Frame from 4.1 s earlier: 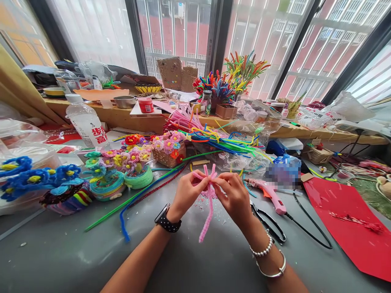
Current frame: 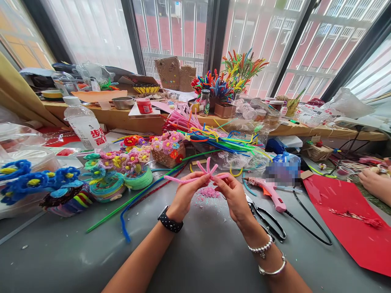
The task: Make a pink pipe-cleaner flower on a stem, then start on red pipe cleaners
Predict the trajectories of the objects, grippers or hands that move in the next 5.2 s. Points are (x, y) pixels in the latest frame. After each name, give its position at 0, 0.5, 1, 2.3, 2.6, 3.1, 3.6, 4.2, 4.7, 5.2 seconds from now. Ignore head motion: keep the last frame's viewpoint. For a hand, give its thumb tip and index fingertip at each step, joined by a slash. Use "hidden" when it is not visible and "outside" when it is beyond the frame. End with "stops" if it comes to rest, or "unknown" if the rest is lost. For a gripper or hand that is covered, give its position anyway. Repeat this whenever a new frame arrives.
left hand: (209, 176)/(211, 176) (211, 177)/(213, 178) (213, 182)/(212, 187) (212, 180)/(215, 178) (210, 178)/(209, 178) (210, 177)/(208, 177) (212, 178)/(209, 179) (210, 177)/(206, 179) (209, 178)/(206, 179) (211, 179)/(209, 181)
right hand: (216, 179)/(216, 180) (218, 179)/(220, 181) (221, 176)/(223, 180) (219, 178)/(221, 178) (220, 183)/(214, 181) (217, 187)/(209, 182) (217, 184)/(211, 181) (215, 180)/(217, 174) (219, 183)/(213, 179) (217, 184)/(214, 184)

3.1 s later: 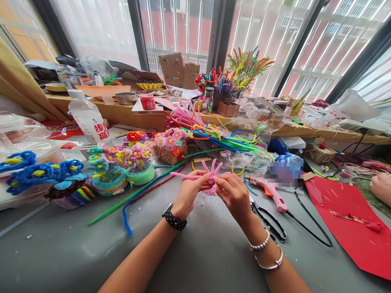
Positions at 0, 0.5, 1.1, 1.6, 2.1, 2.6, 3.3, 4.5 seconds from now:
left hand: (212, 174)/(210, 175) (214, 176)/(211, 177) (212, 175)/(208, 177) (211, 175)/(208, 177) (213, 176)/(211, 179) (210, 174)/(209, 176) (213, 180)/(216, 182) (211, 180)/(218, 181)
right hand: (218, 185)/(210, 180) (219, 183)/(213, 179) (217, 178)/(219, 172) (221, 181)/(215, 177) (219, 182)/(216, 182) (219, 181)/(216, 181) (217, 180)/(218, 187) (215, 180)/(215, 184)

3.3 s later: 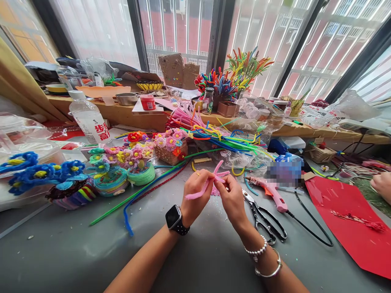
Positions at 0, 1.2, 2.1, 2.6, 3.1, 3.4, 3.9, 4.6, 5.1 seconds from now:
left hand: (214, 180)/(217, 181) (212, 180)/(218, 181) (211, 173)/(207, 172) (216, 176)/(211, 172) (220, 184)/(213, 175) (213, 175)/(207, 175) (217, 177)/(211, 176) (215, 175)/(207, 173) (213, 175)/(204, 171)
right hand: (218, 180)/(219, 186) (216, 180)/(216, 184) (214, 179)/(214, 181) (218, 177)/(218, 176) (223, 175)/(221, 177) (223, 181)/(220, 174) (225, 175)/(227, 175) (222, 184)/(211, 180) (226, 175)/(221, 171)

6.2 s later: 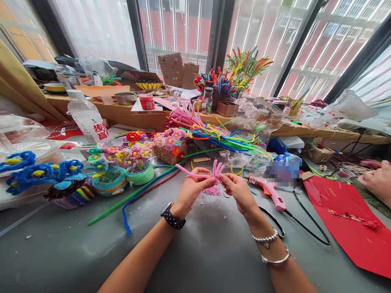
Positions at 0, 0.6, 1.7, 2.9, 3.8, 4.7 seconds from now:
left hand: (217, 179)/(210, 173) (218, 181)/(209, 173) (211, 174)/(202, 172) stops
right hand: (219, 175)/(219, 182) (218, 177)/(218, 184) (219, 177)/(219, 173) (220, 179)/(219, 178) (217, 181)/(216, 182) (218, 182)/(213, 179)

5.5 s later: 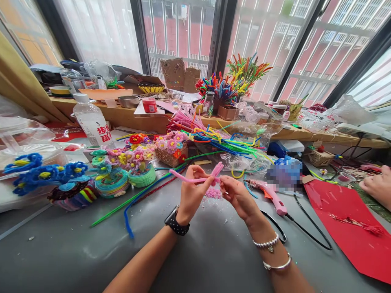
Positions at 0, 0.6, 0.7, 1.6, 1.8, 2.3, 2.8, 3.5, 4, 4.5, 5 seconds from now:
left hand: (214, 178)/(205, 174) (214, 177)/(204, 175) (213, 177)/(203, 174) (212, 177)/(205, 172) (217, 183)/(208, 174) (218, 184)/(210, 175) (212, 179)/(206, 173) (217, 187)/(211, 180) (216, 182)/(211, 177) (215, 180)/(204, 176) (212, 177)/(203, 172)
right hand: (222, 179)/(220, 183) (218, 180)/(217, 187) (219, 180)/(217, 187) (220, 178)/(216, 182) (221, 180)/(223, 169) (223, 178)/(223, 182) (219, 182)/(218, 182) (225, 178)/(224, 178) (225, 180)/(224, 180) (220, 180)/(221, 181) (223, 180)/(222, 173)

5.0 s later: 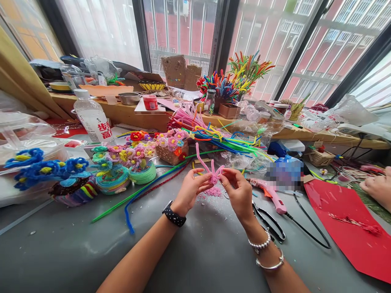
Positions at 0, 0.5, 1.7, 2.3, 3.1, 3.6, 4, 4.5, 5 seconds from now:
right hand: (223, 178)/(222, 171) (222, 182)/(214, 179) (218, 180)/(219, 182) (221, 179)/(219, 173) (220, 183)/(216, 180) (219, 180)/(216, 177) (219, 177)/(219, 182) (221, 177)/(219, 182) (221, 184)/(215, 179)

